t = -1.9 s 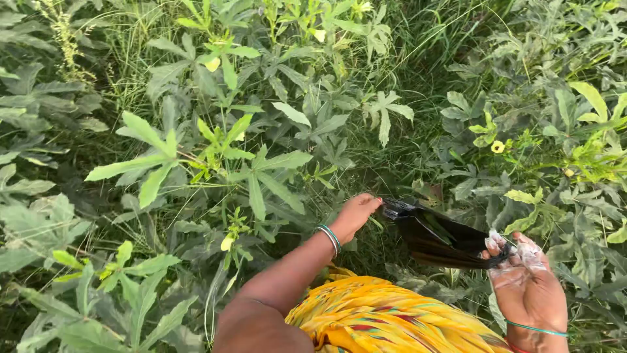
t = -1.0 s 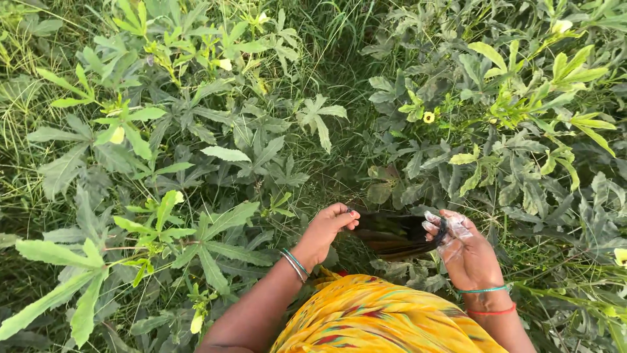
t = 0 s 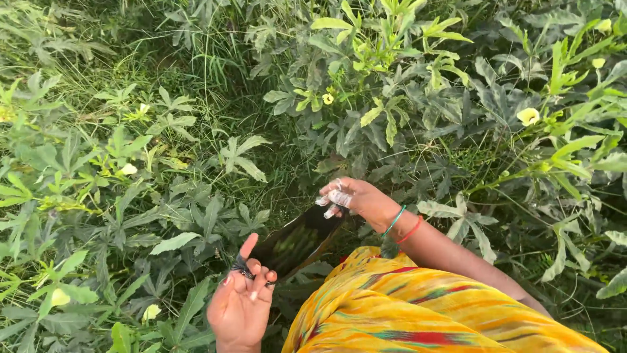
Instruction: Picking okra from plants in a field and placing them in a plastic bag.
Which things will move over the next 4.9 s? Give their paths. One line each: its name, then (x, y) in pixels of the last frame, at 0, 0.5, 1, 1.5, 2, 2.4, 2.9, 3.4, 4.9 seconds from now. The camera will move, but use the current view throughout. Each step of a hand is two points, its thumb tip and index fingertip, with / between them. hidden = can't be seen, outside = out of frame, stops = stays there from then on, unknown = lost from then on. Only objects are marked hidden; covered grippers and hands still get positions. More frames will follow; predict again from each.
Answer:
black plastic bag: (297, 241) (303, 202) (342, 119) (348, 132) (326, 128) (339, 126) (332, 129) (327, 129) (287, 112)
left hand: (228, 277)/(253, 240) (239, 217)/(250, 187) (307, 138)/(298, 130) (322, 137)/(306, 136) (309, 141)/(291, 139) (310, 136)/(294, 135) (306, 139)/(291, 139) (299, 140)/(285, 140) (258, 103)/(229, 100)
right hand: (334, 193)/(325, 193) (337, 169)/(327, 164) (350, 98)/(346, 98) (359, 100)/(360, 92) (391, 92)/(390, 86) (370, 96)/(373, 84) (342, 82)/(343, 64) (400, 56)/(411, 46) (322, 90)/(313, 77)

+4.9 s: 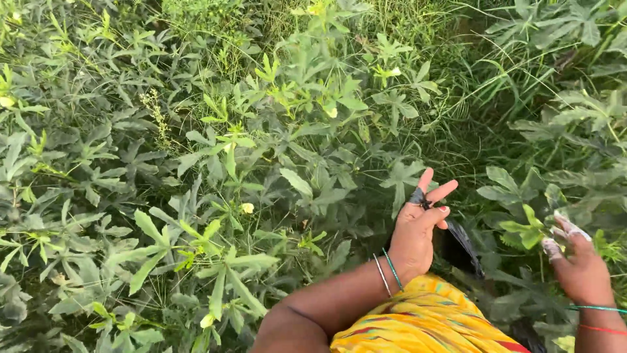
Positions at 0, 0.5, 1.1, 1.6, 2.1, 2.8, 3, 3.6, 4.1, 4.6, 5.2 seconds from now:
black plastic bag: (458, 247) (309, 154) (291, 149) (284, 151) (279, 158) (301, 163) (313, 163) (328, 147) (336, 123) (348, 120) (339, 130)
green okra pod: hidden hidden hidden hidden hidden hidden hidden (356, 113) (392, 101) hidden hidden
left hand: (443, 212)/(429, 172) (342, 139)/(338, 119) (281, 135)/(275, 128) (265, 153)/(261, 147) (256, 164)/(254, 160) (276, 162)/(274, 158) (289, 160)/(288, 155) (317, 139)/(317, 140) (336, 112)/(342, 107) (319, 101)/(332, 89) (311, 112)/(318, 105)
right hand: (546, 244)/(557, 221) (459, 156)/(461, 137) (353, 105)/(347, 97) (288, 97)/(285, 89) (281, 103)/(274, 94) (309, 136)/(305, 141) (320, 154)/(323, 153) (354, 110)/(354, 110) (393, 108)/(395, 96) (361, 124)/(359, 113) (482, 91)/(480, 82)

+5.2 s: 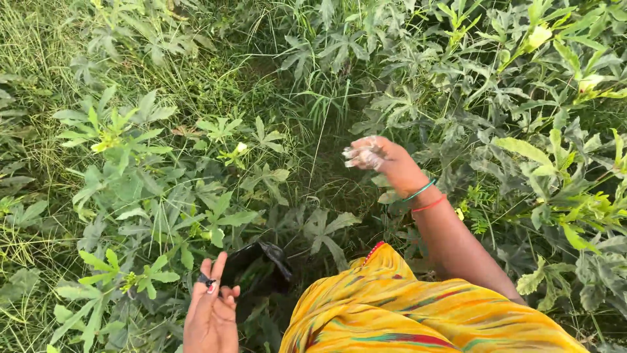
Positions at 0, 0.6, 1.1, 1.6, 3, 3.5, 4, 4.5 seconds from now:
black plastic bag: (257, 272) (291, 207) (303, 163) (300, 146) (163, 131) (163, 161) (193, 105) (228, 43)
left hand: (212, 285)/(208, 261) (254, 217)/(246, 201) (248, 167)/(245, 157) (246, 126)/(245, 119) (100, 116)/(114, 111) (93, 154)/(110, 151) unknown
right hand: (364, 155)/(355, 147) (449, 97)/(446, 93) (431, 68)/(425, 67) (429, 60)/(424, 56) outside outside (389, 25)/(399, 19) (347, 9)/outside

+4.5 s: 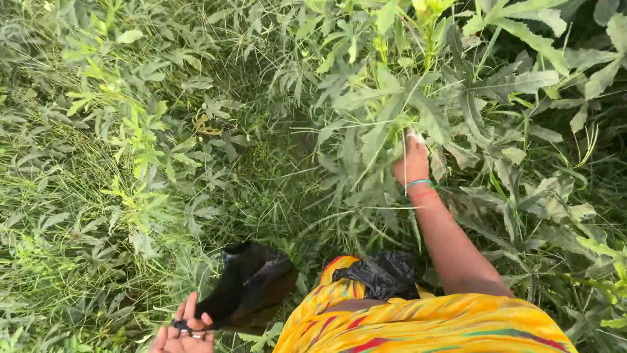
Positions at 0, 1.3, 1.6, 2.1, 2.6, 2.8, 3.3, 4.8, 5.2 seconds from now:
black plastic bag: (250, 287) (320, 231) (321, 227) (303, 236) (298, 232) (305, 230) (312, 229) (183, 191) (179, 152)
left hand: (168, 323)/(188, 301) (297, 253)/(288, 239) (300, 251)/(290, 239) (291, 258)/(280, 246) (291, 252)/(279, 243) (299, 247)/(286, 236) (309, 229)/(295, 218) (190, 182)/(191, 175) (150, 146)/(156, 143)
right hand: (398, 157)/(411, 132) (430, 184)/(434, 164) (389, 216)/(381, 199) (423, 153)/(418, 138) (432, 148)/(430, 135) (419, 159)/(416, 140) (420, 173)/(416, 153) (283, 135)/(281, 120) (268, 113)/(268, 100)

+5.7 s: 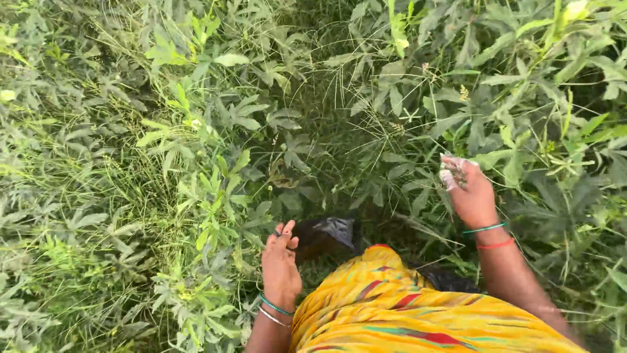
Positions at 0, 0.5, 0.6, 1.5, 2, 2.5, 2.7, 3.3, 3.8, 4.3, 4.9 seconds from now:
black plastic bag: (321, 237) (344, 205) (350, 215) (359, 233) (338, 226) (303, 209) (298, 197) (245, 177) (249, 189) (233, 163) (265, 128)
green okra pod: hidden hidden hidden (359, 185) (393, 190) (389, 179) (380, 167) (282, 168) hidden hidden hidden
left hand: (286, 234)/(284, 223) (327, 213)/(328, 209) (339, 222)/(338, 216) (372, 254)/(375, 244) (348, 249)/(347, 237) (313, 225)/(310, 212) (298, 207)/(295, 196) (251, 187)/(258, 155) (201, 186)/(224, 148) (179, 151)/(202, 124) (229, 102)/(245, 84)
right hand: (443, 175)/(445, 160) (403, 179)/(400, 168) (388, 181)/(386, 172) (360, 188)/(360, 180) (390, 187)/(389, 190) (394, 172)/(390, 177) (381, 160)/(378, 157) (283, 175)/(280, 166) (266, 187)/(267, 176) (289, 145)/(286, 134) (472, 82)/(472, 71)

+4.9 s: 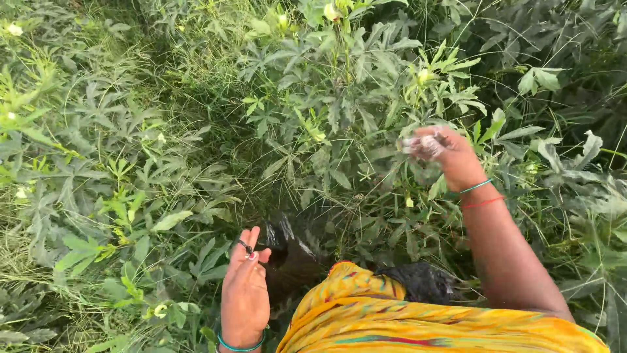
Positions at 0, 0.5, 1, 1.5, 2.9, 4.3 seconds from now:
black plastic bag: (292, 260) (315, 170) (337, 166) (316, 186) (329, 164) (342, 159)
left hand: (249, 256)/(248, 231) (290, 185)/(273, 176) (317, 183)/(298, 172) (302, 207)/(283, 202) (317, 181)/(296, 174) (334, 184)/(320, 170)
right hand: (425, 141)/(418, 134) (458, 86)/(454, 82) (361, 111)/(358, 99) (350, 120)/(345, 119) (444, 123)/(452, 116) (345, 164)/(345, 147)

